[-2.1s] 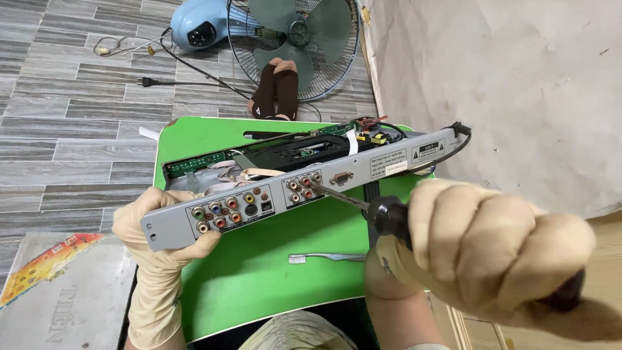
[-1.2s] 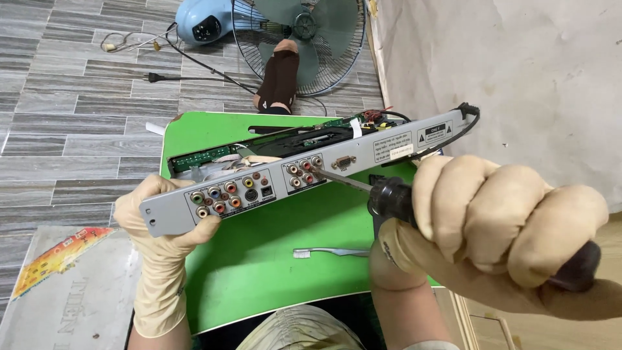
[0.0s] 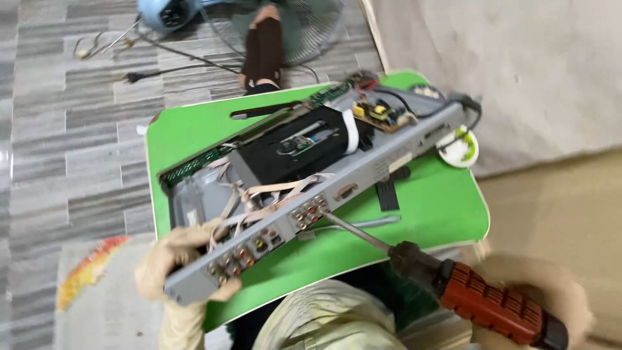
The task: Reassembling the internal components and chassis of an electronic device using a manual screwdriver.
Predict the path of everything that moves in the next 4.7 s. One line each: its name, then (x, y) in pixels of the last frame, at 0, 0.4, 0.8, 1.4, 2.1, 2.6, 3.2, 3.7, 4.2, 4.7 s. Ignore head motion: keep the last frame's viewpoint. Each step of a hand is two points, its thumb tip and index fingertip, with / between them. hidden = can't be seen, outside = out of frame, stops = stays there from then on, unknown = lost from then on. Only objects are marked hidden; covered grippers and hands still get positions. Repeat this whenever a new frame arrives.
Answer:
open silver DVD player chassis: (306, 175) (332, 177) (314, 167) (321, 154) (318, 134) (329, 133) (311, 133) (313, 133) (307, 131) (307, 131)
red and black handled screwdriver: (442, 277) (446, 303) (540, 242) (402, 186) (375, 167) (385, 173) (430, 234) (409, 232) (402, 217) (402, 218)
left hand: (238, 271)/(202, 252) (267, 297)/(238, 260) (270, 301)/(248, 258) (311, 290)/(284, 273) (339, 216)/(322, 199) (342, 206)/(330, 206) (327, 207)/(317, 211) stops
right hand: (474, 323)/(488, 269) (456, 308)/(469, 303) (561, 226)/(563, 224) (376, 143)/(367, 146) (362, 120)/(350, 132) (384, 130)/(366, 128) (446, 245)/(432, 217) (426, 245)/(401, 218) (418, 226)/(393, 208) (419, 227)/(393, 210)

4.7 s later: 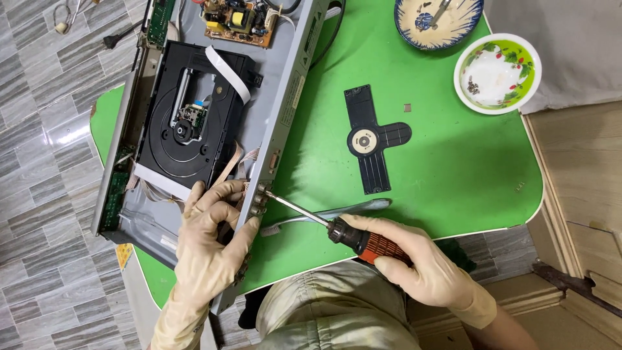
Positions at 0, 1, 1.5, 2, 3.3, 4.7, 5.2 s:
open silver DVD player chassis: (209, 122) (209, 125) (210, 125) (208, 124) (200, 129) stops
left hand: (256, 223)/(239, 234) (265, 223)/(251, 230) (265, 224)/(251, 234) (264, 224)/(251, 235) (274, 224)/(265, 220) (263, 229)/(250, 239) (261, 230)/(249, 240)
right hand: (374, 256)/(348, 219) (359, 252)/(346, 241) (369, 250)/(344, 206) (363, 255)/(341, 216) (356, 247)/(344, 219) (360, 259)/(324, 218) (367, 267)/(368, 212)

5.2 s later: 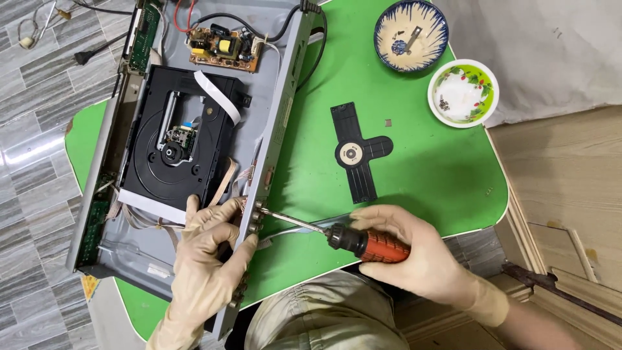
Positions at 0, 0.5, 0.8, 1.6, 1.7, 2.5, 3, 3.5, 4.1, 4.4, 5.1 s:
open silver DVD player chassis: (196, 146) (195, 147) (186, 148) (183, 147) (182, 147) (180, 148) stops
red and black handled screwdriver: (352, 240) (353, 245) (346, 247) (340, 263) (337, 267) (340, 249) (346, 235) (338, 258) (343, 269) (341, 264) (344, 256)
left hand: (255, 241)/(243, 252) (252, 241)/(240, 255) (236, 243)/(221, 260) (229, 244)/(213, 260) (230, 244)/(214, 260) (229, 243)/(213, 259) (233, 244)/(218, 258) (233, 245)/(220, 257) (238, 248)/(224, 261) (234, 249)/(221, 263) (233, 247)/(220, 262)
right hand: (360, 271)/(359, 218) (381, 269)/(403, 238) (378, 273)/(394, 236) (366, 303)/(380, 288) (387, 333)/(379, 291) (387, 291)/(386, 275) (377, 262)/(402, 238) (366, 299)/(376, 282) (409, 320)/(382, 303) (376, 302)/(384, 294) (367, 302)/(378, 248)

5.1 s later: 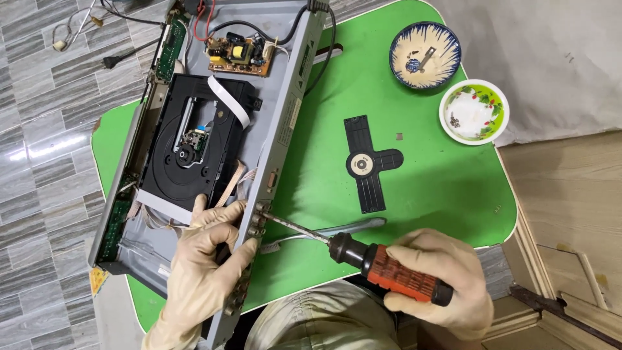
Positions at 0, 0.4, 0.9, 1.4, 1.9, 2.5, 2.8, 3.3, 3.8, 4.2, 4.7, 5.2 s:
red and black handled screwdriver: (363, 258) (364, 254) (368, 249) (362, 260) (364, 252) (365, 249) (362, 253) (367, 245) (366, 249) (366, 249) (385, 251) (368, 234)
right hand: (383, 304)/(396, 251) (383, 283)/(402, 263) (435, 294)/(417, 252) (393, 285)/(401, 270) (398, 279)/(423, 264) (403, 274)/(409, 262) (404, 301)/(418, 242) (413, 291)/(414, 234) (393, 267)/(411, 259) (398, 276)/(411, 265) (423, 277)/(433, 260) (402, 262)/(409, 236)

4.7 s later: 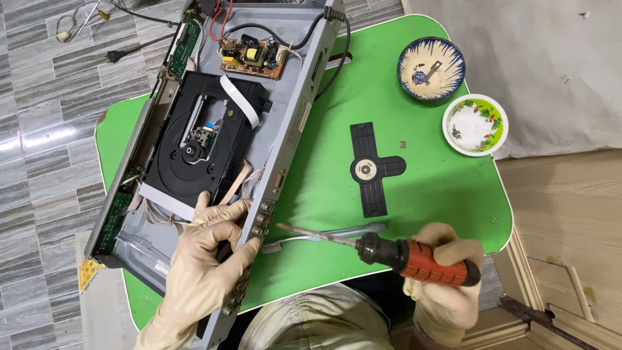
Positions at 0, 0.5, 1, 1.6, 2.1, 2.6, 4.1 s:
red and black handled screwdriver: (391, 254) (373, 237) (372, 237) (370, 256) (368, 258) (370, 256) (446, 229)
right hand: (427, 280)/(438, 263) (405, 266)/(413, 241) (405, 265)/(413, 239) (416, 292)/(413, 261) (400, 289)/(412, 259) (408, 286)/(409, 255) (487, 261)/(488, 241)

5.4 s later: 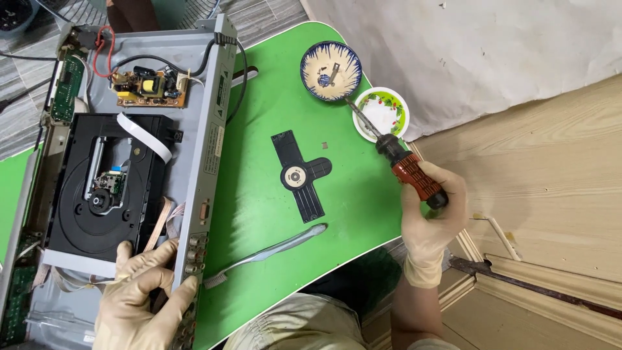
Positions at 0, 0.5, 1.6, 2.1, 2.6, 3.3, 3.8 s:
open silver DVD player chassis: (124, 187) (118, 187) (127, 198) (125, 199) (126, 203) (126, 198) (121, 201)
red and black handled screwdriver: (398, 157) (397, 157) (307, 261) (302, 283) (279, 301) (315, 278) (313, 270)
right hand: (412, 183)/(425, 168) (418, 187)/(431, 175) (346, 274)/(345, 243) (347, 289)/(342, 293) (337, 331)/(334, 345) (351, 319)/(340, 260) (344, 299)/(340, 252)

